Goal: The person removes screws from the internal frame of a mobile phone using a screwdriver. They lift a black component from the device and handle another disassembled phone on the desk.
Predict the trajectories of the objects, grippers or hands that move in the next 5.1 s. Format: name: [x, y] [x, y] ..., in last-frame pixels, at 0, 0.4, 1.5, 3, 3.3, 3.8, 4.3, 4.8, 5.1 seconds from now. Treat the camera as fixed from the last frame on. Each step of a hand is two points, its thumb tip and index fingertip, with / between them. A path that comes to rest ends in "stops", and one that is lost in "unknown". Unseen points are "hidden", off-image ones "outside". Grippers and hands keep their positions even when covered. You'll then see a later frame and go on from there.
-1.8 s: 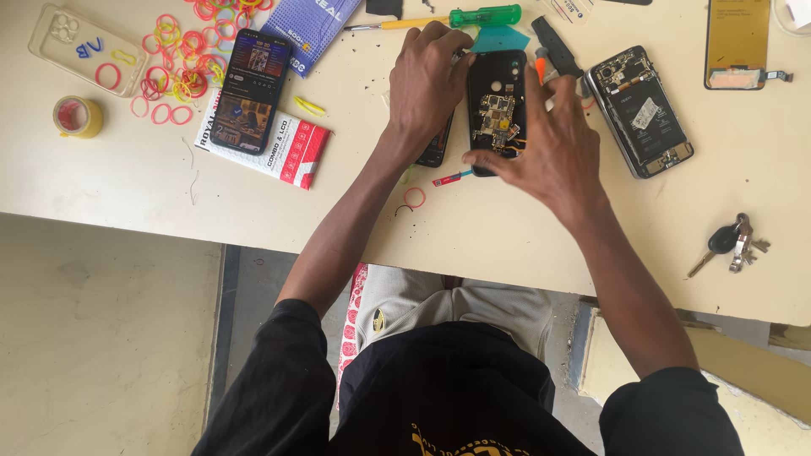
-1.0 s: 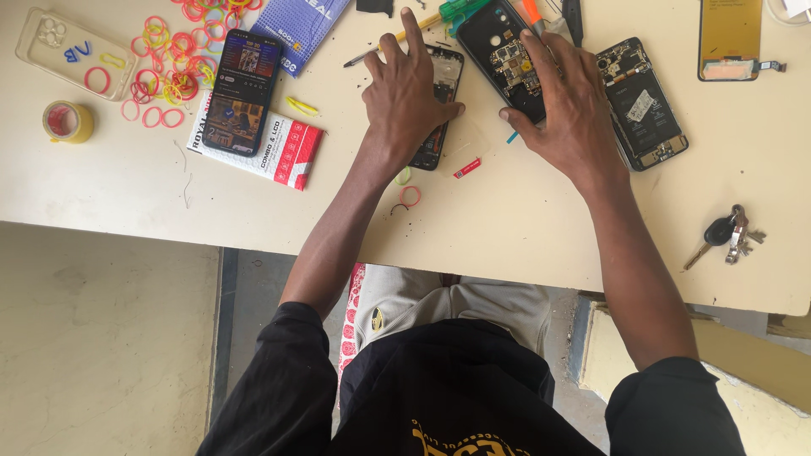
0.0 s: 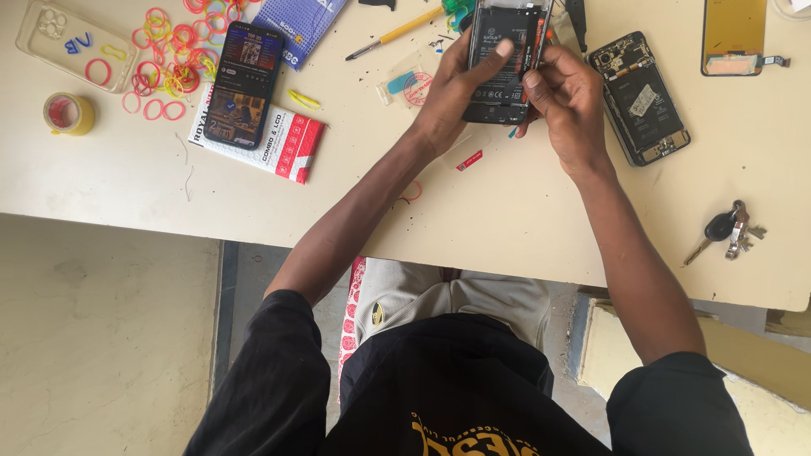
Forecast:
phone internal frame with battery: [503, 53] [505, 55] [470, 40] [510, 56] [496, 57] [488, 54] [485, 59] [502, 42] [511, 49]
flat metal blade: hidden hidden [563, 34] [593, 40] [616, 29] [601, 41] [604, 45] [594, 49] [608, 46]
left hand: [507, 45]/[516, 29] [515, 78]/[513, 19] [487, 56]/[478, 5] [522, 86]/[529, 51] [508, 93]/[519, 29] [502, 93]/[508, 40] [515, 98]/[516, 60] [525, 106]/[529, 62] [530, 110]/[533, 70]
right hand: [526, 71]/[519, 66] [519, 81]/[519, 70] [585, 36]/[577, 27] [608, 42]/[588, 16] [595, 36]/[603, 13] [597, 51]/[593, 42] [576, 43]/[568, 31] [552, 56]/[569, 36] [569, 50]/[586, 30]

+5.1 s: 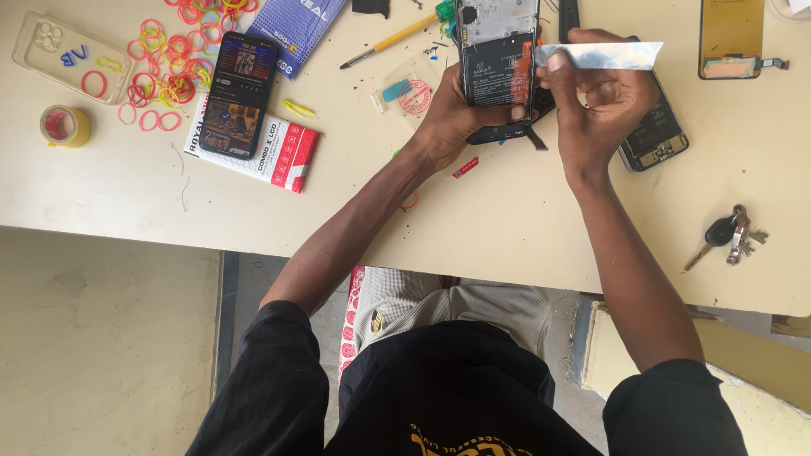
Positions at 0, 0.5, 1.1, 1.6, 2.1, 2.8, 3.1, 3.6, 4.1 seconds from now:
phone internal frame with battery: [499, 63] [459, 38] [543, 84] [481, 118] [466, 102] [470, 111] [463, 112] [446, 107] [444, 119]
flat metal blade: [599, 56] [553, 43] hidden hidden hidden hidden hidden hidden hidden
orange and grey screwdriver: [523, 24] [523, 24] [523, 24] [523, 24] [520, 27] [606, 47] [573, 59] [546, 68] [573, 55]
left hand: [524, 118]/[526, 78] [403, 29]/[465, 11] [413, 33]/[505, 2] [505, 87]/[516, 28] [446, 22]/[507, 24] [453, 22]/[511, 46] [449, 25]/[507, 41] [443, 11]/[505, 52] [451, 33]/[503, 65]
right hand: [561, 59]/[577, 40] [563, 65]/[570, 61] [596, 46]/[588, 7] [547, 38]/[543, 28] [527, 25]/[541, 27] [602, 42]/[635, 17] [559, 45]/[578, 34] [543, 69]/[535, 52] [559, 54]/[558, 42]

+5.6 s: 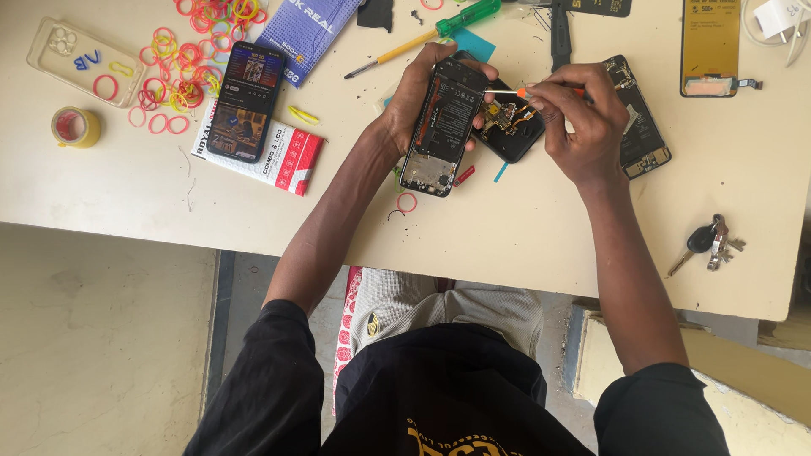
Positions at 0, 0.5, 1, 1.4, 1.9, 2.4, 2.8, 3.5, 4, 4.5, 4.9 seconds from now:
right hand: [535, 92]/[533, 86] [530, 96]/[531, 89] [538, 89]/[538, 86] [531, 87]/[537, 93] [539, 82]/[549, 53] [537, 94]/[530, 86] [539, 84]/[544, 58] [539, 78]/[542, 58] [537, 89]/[535, 66] [539, 104]/[529, 78] [531, 93]/[535, 67]

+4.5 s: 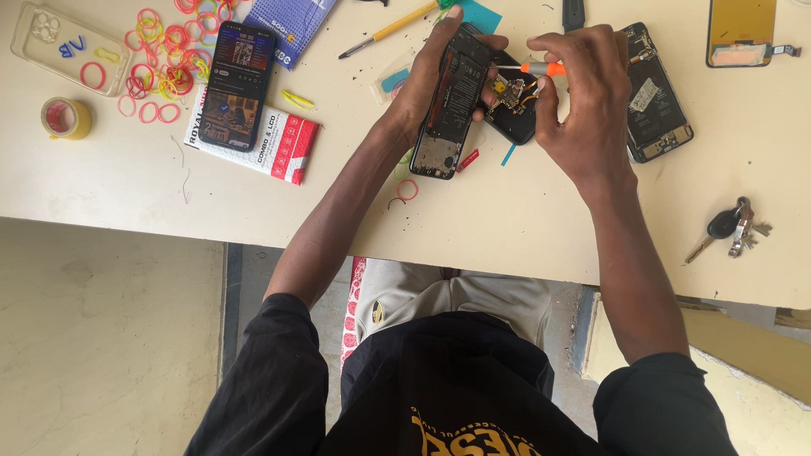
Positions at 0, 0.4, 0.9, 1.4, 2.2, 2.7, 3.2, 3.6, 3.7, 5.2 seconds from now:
phone internal frame with battery: [451, 103] [453, 101] [453, 101] [452, 102] [452, 106] [452, 108] [460, 115] [460, 116] [458, 115] [456, 107]
orange and grey screwdriver: [542, 68] [545, 67] [545, 67] [548, 70] [545, 73] [570, 51] [539, 91] [516, 93] [515, 93] [570, 47]
left hand: [455, 17]/[499, 43] [454, 15]/[500, 42] [453, 14]/[500, 42] [456, 13]/[501, 44] [452, 21]/[501, 48] [457, 18]/[501, 47] [466, 22]/[516, 64] [465, 15]/[508, 73] [469, 16]/[509, 81] [455, 16]/[507, 53]
right hand: [551, 80]/[540, 51] [542, 68]/[547, 39] [541, 69]/[543, 53] [541, 63]/[550, 37] [544, 74]/[540, 63] [586, 51]/[572, 44] [507, 87]/[509, 72] [514, 95]/[516, 88] [507, 98]/[517, 86] [569, 52]/[568, 40]

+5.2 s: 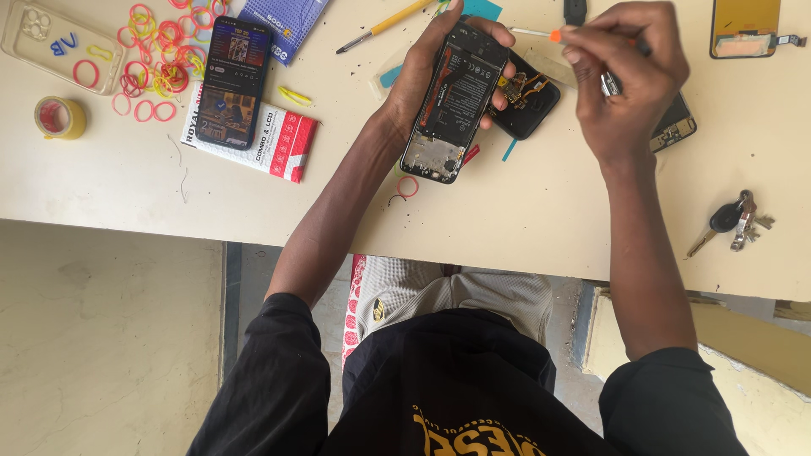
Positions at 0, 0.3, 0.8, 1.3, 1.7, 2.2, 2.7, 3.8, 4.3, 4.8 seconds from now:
orange and grey screwdriver: [570, 38] [559, 53] [544, 60] [539, 62] [540, 59] [542, 68] [540, 61] stops
left hand: [452, 7]/[506, 45] [454, 12]/[503, 47] [465, 9]/[507, 62] [461, 14]/[500, 62] [459, 12]/[503, 61] [467, 20]/[504, 73] [468, 18]/[507, 67] [460, 23]/[502, 58] stops
right hand: [569, 43]/[569, 31] [552, 59]/[540, 56] [547, 52]/[561, 59] [543, 57]/[543, 54] [544, 67]/[525, 62] [539, 70]/[523, 71] [544, 64]/[535, 36] [561, 58]/[539, 39] [549, 56]/[545, 34] [544, 66]/[539, 49]

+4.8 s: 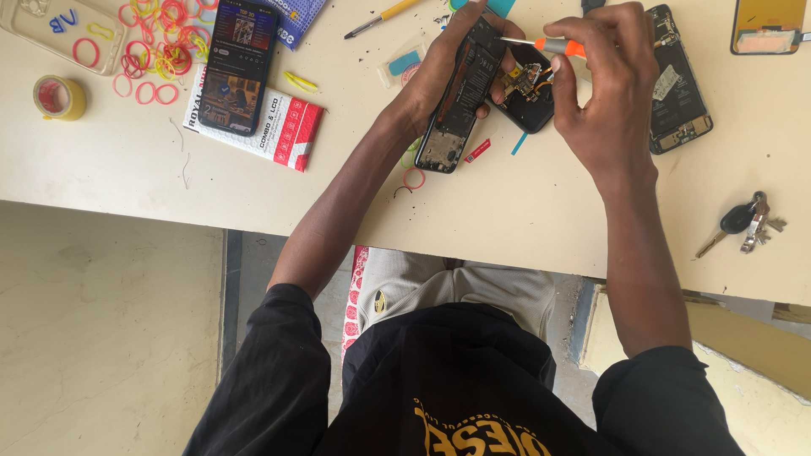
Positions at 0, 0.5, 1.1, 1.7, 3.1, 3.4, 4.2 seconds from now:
orange and grey screwdriver: [556, 46] [556, 46] [571, 35] [553, 55] [552, 53] [552, 60] [552, 53]
left hand: [476, 3]/[516, 41] outside/[514, 41] outside/[517, 34] outside/[508, 51] [478, 3]/[502, 63] stops
right hand: [562, 55]/[558, 36] [553, 60]/[556, 38] [574, 48]/[565, 32] [567, 60]/[547, 53] [555, 63]/[553, 33] stops

